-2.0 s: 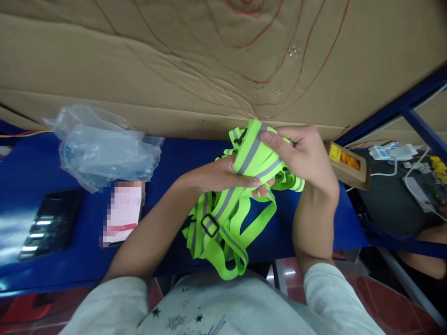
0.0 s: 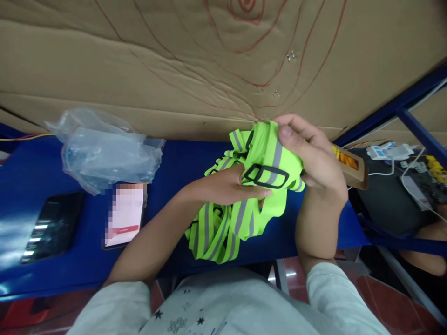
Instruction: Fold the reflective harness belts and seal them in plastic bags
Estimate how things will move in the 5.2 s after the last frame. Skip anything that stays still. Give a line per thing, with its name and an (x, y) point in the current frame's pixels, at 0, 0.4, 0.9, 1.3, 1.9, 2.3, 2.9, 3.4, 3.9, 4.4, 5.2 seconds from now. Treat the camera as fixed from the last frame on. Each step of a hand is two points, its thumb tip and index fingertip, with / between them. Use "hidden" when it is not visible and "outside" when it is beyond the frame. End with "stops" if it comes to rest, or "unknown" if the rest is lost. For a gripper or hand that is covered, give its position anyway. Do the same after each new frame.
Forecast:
neon green reflective harness belt: (267, 171) (255, 167) (254, 161) (260, 171) (265, 161) (263, 162) (262, 142) (279, 131) (297, 121) (308, 122) (258, 144)
left hand: (273, 194)/(268, 197) (266, 180)/(264, 173) (276, 190)/(273, 170) (283, 192)/(277, 180) (287, 187)/(285, 185) (267, 197)/(273, 189) (271, 176)/(271, 154) (257, 151)/(251, 154) (256, 149)/(258, 137) (273, 158)/(266, 141) (270, 177)/(268, 153)
right hand: (274, 128)/(267, 132) (267, 134)/(251, 130) (245, 176)/(245, 128) (249, 170)/(246, 133) (252, 151)/(256, 152) (251, 165)/(257, 153) (249, 142)/(271, 92) (269, 127)/(308, 76) (302, 108)/(303, 88) (334, 112)/(306, 91) (251, 151)/(259, 93)

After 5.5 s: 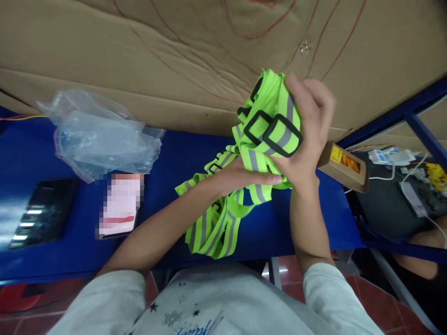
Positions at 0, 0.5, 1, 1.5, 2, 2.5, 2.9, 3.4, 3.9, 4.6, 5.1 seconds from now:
neon green reflective harness belt: (269, 130) (260, 135) (251, 136) (248, 140) (244, 143) (243, 146) (255, 141) (264, 127) (263, 119) (268, 137) (245, 206)
left hand: (283, 179)/(282, 160) (260, 178)/(261, 172) (245, 175)/(250, 169) (253, 179)/(258, 166) (260, 182)/(263, 177) (250, 178)/(252, 165) (260, 168)/(256, 179) (259, 147)/(239, 99) (247, 121)/(257, 106) (258, 139)/(259, 133) (240, 210)/(235, 207)
right hand: (280, 146)/(283, 80) (256, 130)/(255, 131) (251, 130)/(255, 145) (267, 119)/(258, 112) (232, 149)/(236, 123) (224, 155)/(232, 130) (245, 131)/(251, 129) (286, 104)/(261, 105) (277, 122)/(263, 104) (263, 170)/(254, 135) (235, 221)/(245, 197)

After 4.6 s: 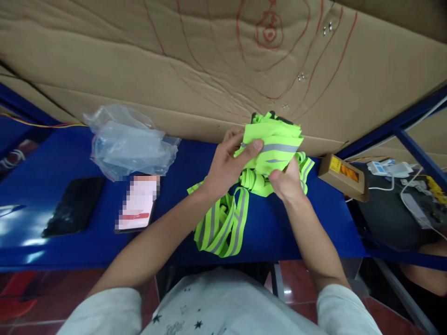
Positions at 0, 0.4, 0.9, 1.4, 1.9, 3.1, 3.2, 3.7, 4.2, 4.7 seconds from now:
neon green reflective harness belt: (272, 144) (251, 206) (256, 213) (266, 222) (282, 216) (285, 216) (294, 215) (280, 207) (293, 208) (294, 204)
clear plastic zip bag: hidden hidden hidden (129, 146) (213, 175) (217, 184) (228, 189) (250, 225) (244, 229) (254, 219)
left hand: (265, 144)/(264, 142) (247, 207)/(242, 207) (253, 230)/(248, 228) (109, 135)/(93, 144) (236, 213)/(242, 206) (202, 171)/(195, 161) (209, 179)/(203, 169) (254, 219)/(253, 212) (241, 223)/(239, 211) (237, 215)/(228, 213)
right hand: (268, 169)/(261, 143) (242, 219)/(251, 199) (246, 227)/(253, 208) (256, 232)/(267, 213) (272, 225)/(287, 209) (281, 225)/(272, 194) (296, 229)/(283, 195) (275, 209)/(278, 195) (290, 214)/(283, 195) (286, 213)/(284, 191)

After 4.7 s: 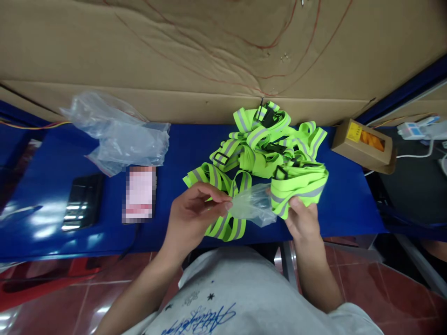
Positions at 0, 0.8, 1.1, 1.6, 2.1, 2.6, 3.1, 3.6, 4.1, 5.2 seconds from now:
neon green reflective harness belt: (298, 186) (276, 167) (302, 170) (281, 201) (269, 206) (258, 210) (257, 202) (256, 196) (238, 187) (209, 173)
clear plastic zip bag: (253, 205) (238, 204) (214, 189) (208, 182) (217, 189) (211, 199) (208, 194) (208, 192) (204, 179) (203, 170)
left hand: (231, 203)/(220, 201) (206, 180)/(211, 185) (187, 186)/(163, 169) (232, 218)/(263, 176) (248, 229)/(263, 178) (245, 240)/(255, 183) (246, 227)/(255, 177) (254, 216)/(259, 171) (250, 208)/(257, 156) (252, 175)/(282, 154)
right hand: (287, 197)/(287, 171) (268, 177)/(276, 150) (292, 178)/(298, 159) (280, 207)/(278, 186) (266, 217)/(260, 194) (257, 223)/(251, 194) (248, 208)/(251, 189) (248, 191)/(248, 177) (240, 191)/(238, 167) (253, 179)/(258, 184)

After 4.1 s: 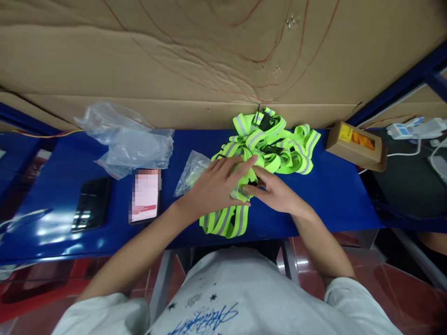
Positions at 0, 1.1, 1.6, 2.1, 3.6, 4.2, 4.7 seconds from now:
neon green reflective harness belt: (239, 184) (212, 172) (201, 185) (202, 189) (242, 190) (243, 193) (248, 206)
clear plastic zip bag: (207, 179) (204, 171) (198, 185) (201, 191) (242, 190) (244, 194) (246, 210)
left hand: (251, 205)/(255, 154) (251, 173)/(278, 152) (250, 189)/(282, 174) (266, 203)/(294, 197) (238, 172)/(238, 170) (240, 173)/(244, 176) (252, 191)/(251, 198)
right hand: (241, 187)/(238, 166) (252, 177)/(257, 181) unknown

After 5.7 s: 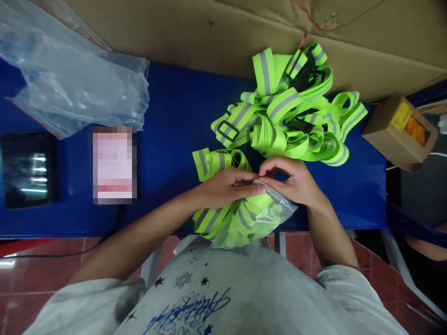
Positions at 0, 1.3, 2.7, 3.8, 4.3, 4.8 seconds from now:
neon green reflective harness belt: (257, 212) (257, 207) (252, 186) (251, 184) (253, 186) (254, 191)
clear plastic zip bag: (256, 216) (257, 208) (252, 186) (251, 184) (253, 186) (254, 191)
left hand: (267, 190)/(263, 197) (261, 178)/(272, 180) (247, 158)/(251, 156) (246, 150)/(253, 155) (251, 152)/(259, 156) (253, 160)/(261, 160)
right hand: (258, 181)/(260, 178) (272, 167)/(268, 165) (283, 171)/(286, 169) (281, 168)/(286, 166) (277, 165)/(279, 166) (275, 170)/(278, 172)

